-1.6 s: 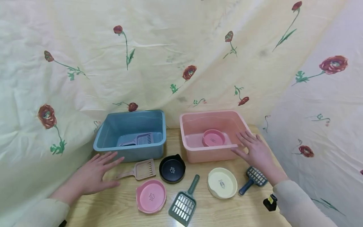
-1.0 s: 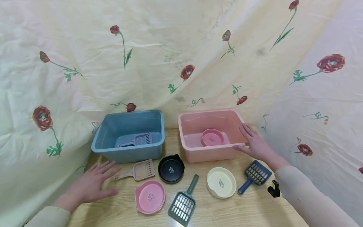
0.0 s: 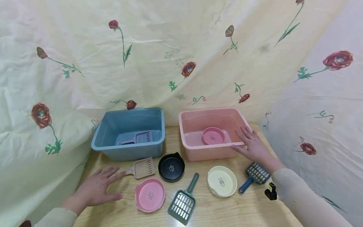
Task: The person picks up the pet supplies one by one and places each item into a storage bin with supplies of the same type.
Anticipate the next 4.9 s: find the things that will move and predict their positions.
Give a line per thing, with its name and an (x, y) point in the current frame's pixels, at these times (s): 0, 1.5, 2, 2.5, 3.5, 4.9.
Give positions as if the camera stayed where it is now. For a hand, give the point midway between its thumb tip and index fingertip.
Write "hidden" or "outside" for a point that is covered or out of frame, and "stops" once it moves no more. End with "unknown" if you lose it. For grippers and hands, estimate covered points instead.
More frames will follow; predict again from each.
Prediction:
pale pink litter scoop: (140, 168) (140, 168) (140, 168) (139, 170) (136, 169) (175, 146)
left hand: (131, 184) (133, 175) (133, 175) (134, 172) (128, 168) (168, 144)

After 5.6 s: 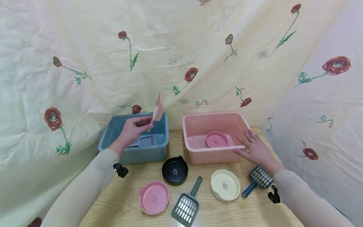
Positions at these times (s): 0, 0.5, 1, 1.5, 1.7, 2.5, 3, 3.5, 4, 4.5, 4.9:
pale pink litter scoop: (158, 110) (148, 109) (149, 123) (147, 138) stops
left hand: (159, 121) (151, 119) (144, 126) (142, 125) (146, 127) (159, 154) (173, 166) (191, 173) (198, 177) (203, 181) (204, 184)

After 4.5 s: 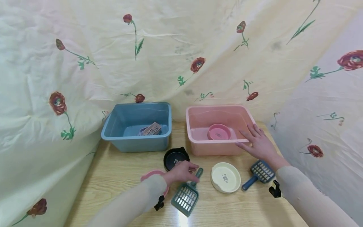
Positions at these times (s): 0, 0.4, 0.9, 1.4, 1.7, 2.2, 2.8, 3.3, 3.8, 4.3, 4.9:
dark green litter scoop: (188, 194) (188, 194) (188, 196) (188, 198) (187, 198) (187, 192) (189, 166) (175, 138) (157, 117) (146, 113) (145, 122)
left hand: (205, 174) (206, 177) (208, 184) (210, 190) (211, 194) (213, 197) (209, 171) (197, 142) (172, 107) (154, 98) (147, 103)

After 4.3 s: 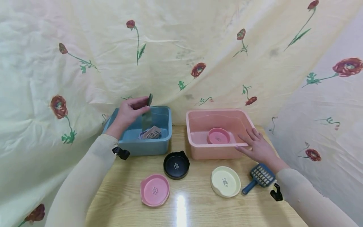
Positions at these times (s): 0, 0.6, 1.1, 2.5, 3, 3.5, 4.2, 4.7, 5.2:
dark green litter scoop: (147, 116) (145, 125) (137, 138) stops
left hand: (155, 102) (148, 107) (145, 111) (131, 141) stops
right hand: (244, 142) (244, 142) (244, 141) (244, 142) (246, 145) (258, 170) (259, 188) (257, 191) (255, 188)

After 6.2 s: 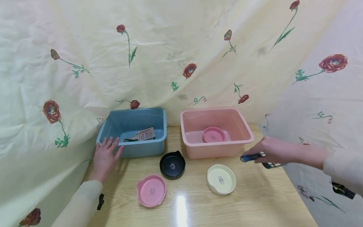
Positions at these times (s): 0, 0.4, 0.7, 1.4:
dark blue litter scoop: (264, 158) (223, 141) (193, 133) (156, 111)
right hand: (254, 162) (221, 133) (195, 120) (159, 100)

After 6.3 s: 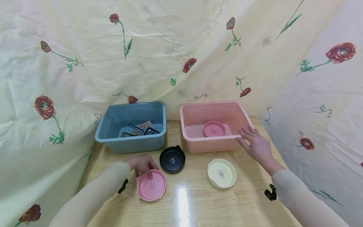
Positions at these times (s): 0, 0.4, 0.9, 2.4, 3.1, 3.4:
pink pet bowl: (151, 185) (151, 186) (152, 185) (155, 126) (186, 117) (198, 115)
left hand: (161, 175) (160, 173) (158, 173) (162, 113) (192, 105) (203, 103)

